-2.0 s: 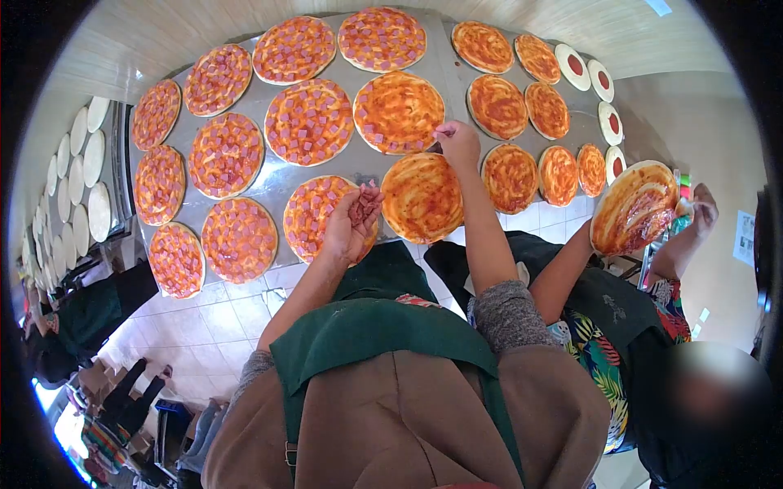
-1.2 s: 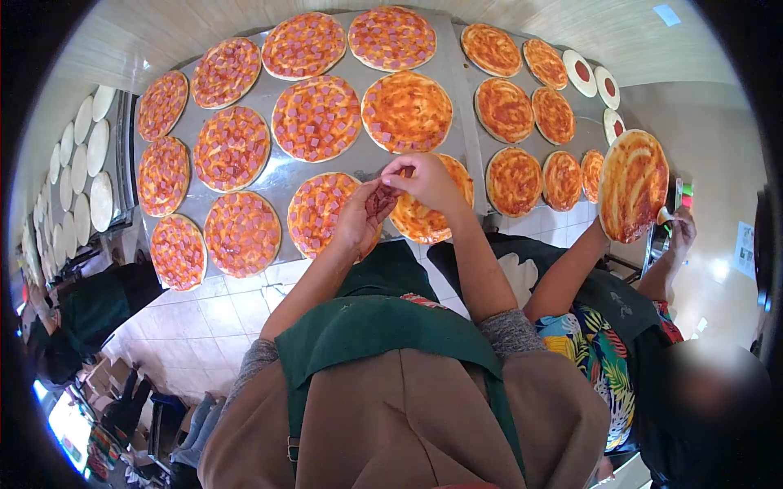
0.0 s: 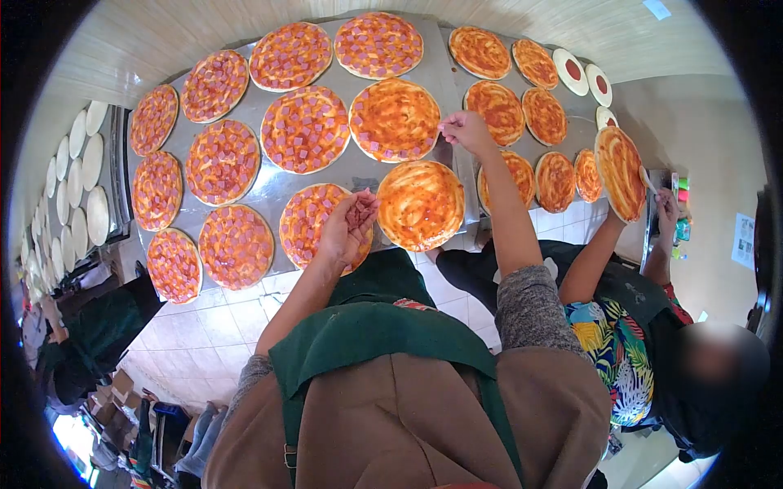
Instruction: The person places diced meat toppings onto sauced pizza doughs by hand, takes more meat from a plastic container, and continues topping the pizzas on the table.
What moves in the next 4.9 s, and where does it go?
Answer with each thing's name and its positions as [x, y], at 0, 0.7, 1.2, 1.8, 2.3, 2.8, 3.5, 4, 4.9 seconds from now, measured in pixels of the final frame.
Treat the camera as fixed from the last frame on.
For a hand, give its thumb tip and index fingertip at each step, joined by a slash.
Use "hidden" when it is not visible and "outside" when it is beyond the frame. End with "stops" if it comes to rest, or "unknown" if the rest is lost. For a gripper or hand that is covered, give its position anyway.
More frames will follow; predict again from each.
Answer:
handful of diced pink meat: [360, 213] [358, 211] [364, 207] [366, 199] [367, 197] [357, 200] [348, 196] [347, 194] [349, 182]
left hand: [351, 196]/[368, 193] [349, 195]/[363, 194] [356, 187]/[373, 188] [353, 175]/[379, 180] [356, 178]/[380, 179] [346, 182]/[368, 181] [333, 180]/[357, 178] [332, 177]/[355, 175] [334, 166]/[358, 162]
right hand: [441, 127]/[442, 128] [441, 115]/[442, 112] [438, 112]/[438, 112] [370, 188]/[375, 174] [395, 155]/[392, 146] [441, 102]/[440, 100] [443, 85]/[438, 80] [419, 88]/[422, 87] [407, 80]/[407, 80]

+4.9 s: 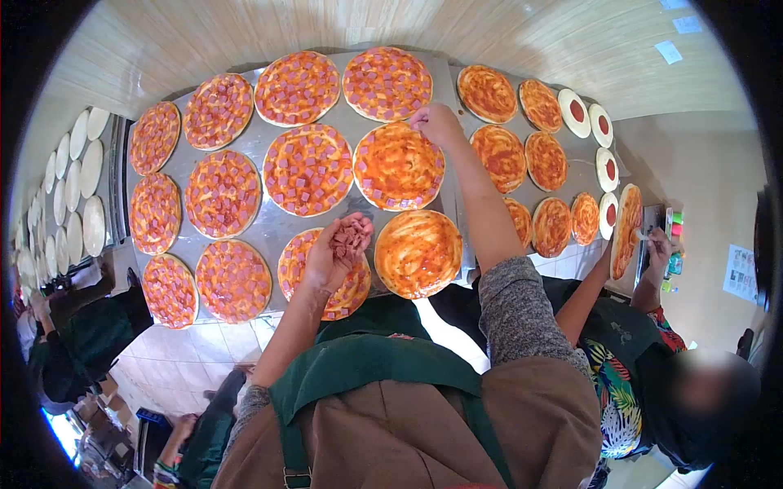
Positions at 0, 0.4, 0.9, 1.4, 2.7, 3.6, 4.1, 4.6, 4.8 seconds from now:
handful of diced pink meat: [351, 237] [344, 219] [335, 211] [327, 216] [326, 228] [328, 226] [332, 228] [340, 235] [339, 237]
left hand: [337, 220]/[361, 216] [332, 205]/[350, 197] [316, 200]/[336, 186] [310, 205]/[327, 190] [313, 216]/[326, 204] [314, 214]/[328, 201] [316, 219]/[331, 205] [326, 222]/[344, 206] [324, 222]/[346, 206]
right hand: [414, 126]/[414, 125] [380, 156]/[383, 152] [348, 222]/[352, 210] [345, 224]/[347, 210] [380, 131]/[385, 130] [401, 126]/[406, 124] [343, 216]/[347, 208] [349, 224]/[350, 217] [355, 233]/[356, 223]

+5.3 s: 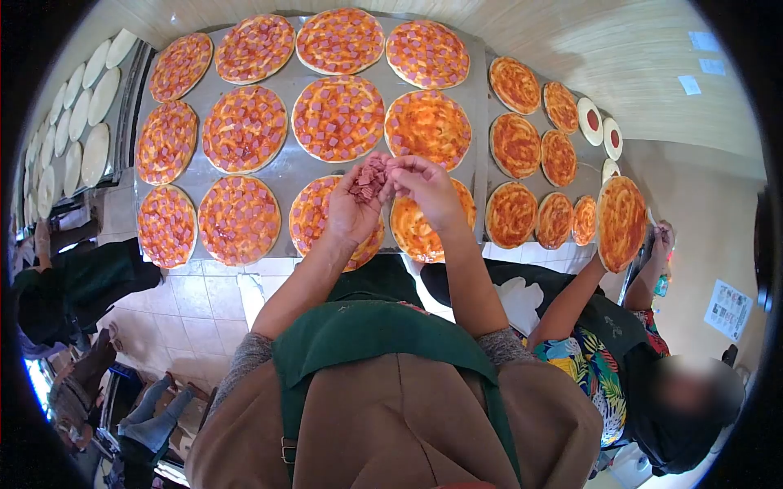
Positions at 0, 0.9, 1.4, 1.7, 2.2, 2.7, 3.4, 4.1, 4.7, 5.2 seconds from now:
handful of diced pink meat: [369, 180] [359, 189] [351, 188] [349, 187] [347, 187] [345, 188] [339, 185] [334, 188] stops
left hand: [356, 167]/[376, 155] [347, 177]/[364, 164] [338, 177]/[355, 164] [337, 177]/[353, 163] [335, 176]/[350, 163] [334, 175]/[350, 163] [327, 172]/[342, 159] [319, 176]/[336, 164] [318, 177]/[335, 163] [321, 181]/[339, 169]
right hand: [398, 171]/[392, 167] [424, 138]/[421, 134] [412, 130]/[413, 126] [412, 122]/[414, 121] [416, 107]/[414, 108] [413, 109]/[415, 109] [428, 101]/[422, 97] [427, 101]/[434, 100] [424, 110]/[426, 107] [425, 142]/[425, 141]

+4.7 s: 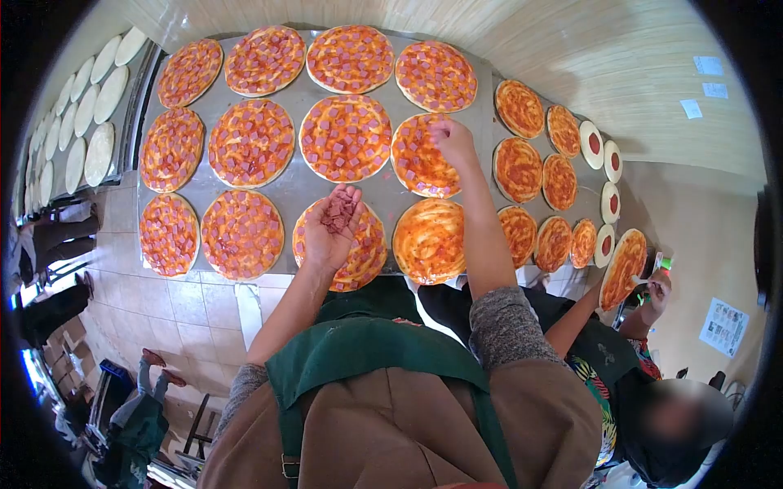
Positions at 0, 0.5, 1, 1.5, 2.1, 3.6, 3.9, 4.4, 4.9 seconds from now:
handful of diced pink meat: [339, 210] [341, 215] [339, 222] [339, 225] [347, 227] [372, 230] [377, 228] stops
left hand: [325, 198]/[342, 186] [328, 203]/[345, 191] [329, 210]/[345, 198] [330, 212]/[345, 202] [336, 213]/[352, 204] [365, 209]/[387, 208] stops
right hand: [431, 134]/[433, 130] [431, 167]/[430, 166] [412, 170]/[417, 166] [390, 183]/[393, 179] [441, 178]/[445, 181] [459, 176]/[460, 176] [401, 212]/[403, 205] [393, 224]/[393, 213] [471, 175]/[467, 172]

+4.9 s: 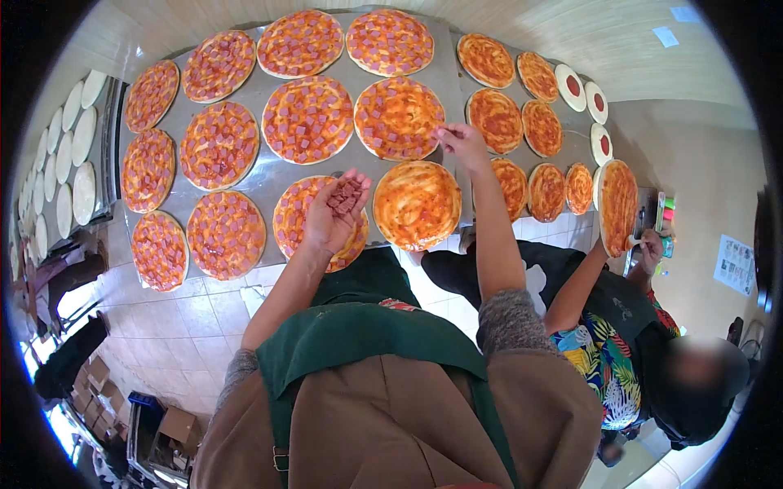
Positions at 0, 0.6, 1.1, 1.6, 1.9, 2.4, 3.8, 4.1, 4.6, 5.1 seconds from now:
left hand: [334, 181]/[354, 174] [331, 181]/[350, 173] [332, 182]/[351, 175] [335, 184]/[351, 176] [333, 184]/[350, 176] [328, 185]/[345, 179] [325, 184]/[344, 177] [325, 183]/[345, 176] [325, 182]/[344, 176] [319, 185]/[338, 177]
right hand: [438, 130]/[435, 128] [437, 125]/[438, 125] [430, 126]/[431, 127] [434, 127]/[429, 126] [442, 123]/[435, 122] [424, 136]/[425, 135] [434, 103]/[437, 104] [425, 101]/[426, 100] [423, 93]/[419, 91] [390, 98]/[392, 98]

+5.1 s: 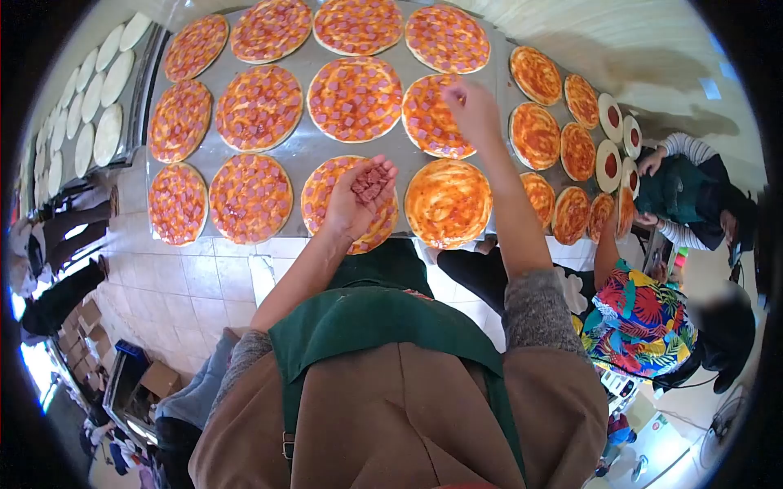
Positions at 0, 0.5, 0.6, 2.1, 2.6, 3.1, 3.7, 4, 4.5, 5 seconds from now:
handful of diced pink meat: [371, 183] [366, 194] [369, 196] [273, 288] [251, 340] [237, 329] [239, 333] [217, 346] [205, 350] [227, 321]
clear plastic container of diced meat: hidden hidden hidden hidden hidden hidden [291, 243] [302, 310] [469, 283] [540, 222]
left hand: [362, 165]/[382, 161] [361, 175]/[381, 168] [362, 175]/[383, 169] [263, 278]/[275, 270] [240, 335]/[244, 326] [227, 325]/[230, 317] [227, 327]/[231, 319] [205, 343]/[208, 331] [190, 339]/[195, 332] [213, 309]/[224, 299]
right hand: [447, 93]/[449, 94] [375, 189]/[381, 177] [379, 189]/[383, 179] [346, 300]/[339, 295] [289, 225]/[304, 217] [280, 211]/[288, 208] [306, 262]/[301, 249] [332, 328]/[326, 324] [445, 326]/[445, 316] [518, 251]/[519, 245]

